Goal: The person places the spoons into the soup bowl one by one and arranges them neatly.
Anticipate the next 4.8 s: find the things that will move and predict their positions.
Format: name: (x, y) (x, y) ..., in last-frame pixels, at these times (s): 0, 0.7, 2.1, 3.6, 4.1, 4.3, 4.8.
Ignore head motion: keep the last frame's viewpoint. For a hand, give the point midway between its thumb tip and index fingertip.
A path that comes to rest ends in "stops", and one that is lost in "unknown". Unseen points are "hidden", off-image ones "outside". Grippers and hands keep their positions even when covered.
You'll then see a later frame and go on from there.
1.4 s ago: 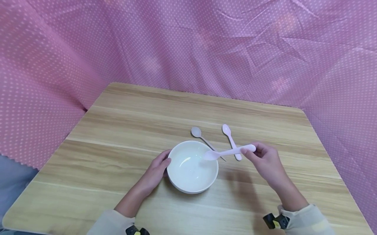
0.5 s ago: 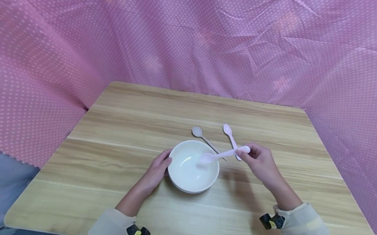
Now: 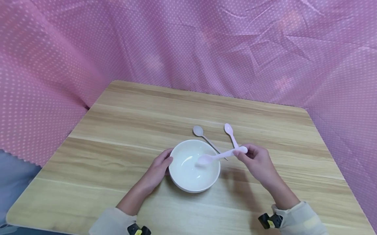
pink plastic spoon: (222, 155) (217, 157) (208, 160) (202, 163) (203, 163) (202, 162) (202, 166)
right hand: (232, 152) (227, 153) (217, 156) (212, 157) stops

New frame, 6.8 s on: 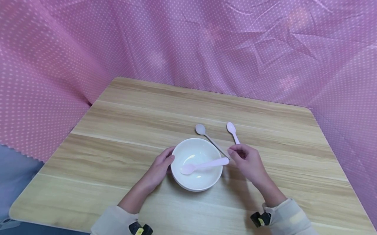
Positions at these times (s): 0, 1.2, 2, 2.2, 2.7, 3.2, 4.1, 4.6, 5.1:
right hand: (226, 150) (231, 150) (238, 150) (240, 151) (241, 151) (241, 152) (240, 154) stops

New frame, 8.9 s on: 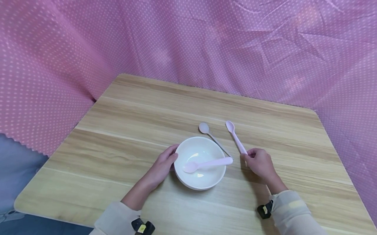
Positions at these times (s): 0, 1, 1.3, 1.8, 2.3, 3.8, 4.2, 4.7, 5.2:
pink plastic spoon: (237, 140) (237, 138) (238, 138) (241, 135) (243, 134) (245, 132) stops
right hand: (240, 155) (243, 152) (245, 150) (248, 146) (252, 143) (258, 137) (258, 135) (259, 134) (260, 133)

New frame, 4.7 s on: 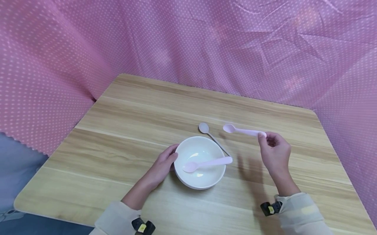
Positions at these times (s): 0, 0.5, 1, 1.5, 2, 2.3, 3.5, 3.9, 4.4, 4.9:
pink plastic spoon: (245, 132) (245, 131) (244, 131) (242, 132) (241, 132) (239, 133) (232, 139) (229, 142) (226, 144) (220, 148)
right hand: (259, 134) (259, 133) (259, 132) (259, 132) (258, 132) (256, 132) (248, 136) (245, 138) (241, 140) (235, 143)

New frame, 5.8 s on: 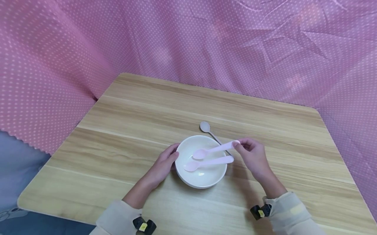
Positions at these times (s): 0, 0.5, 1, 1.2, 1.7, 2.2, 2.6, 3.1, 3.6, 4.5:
pink plastic spoon: (216, 149) (214, 150) (211, 151) (210, 152) stops
right hand: (231, 143) (228, 144) (225, 145) (224, 146) (223, 148) (222, 148) (223, 148) (226, 146) (231, 143) (232, 147)

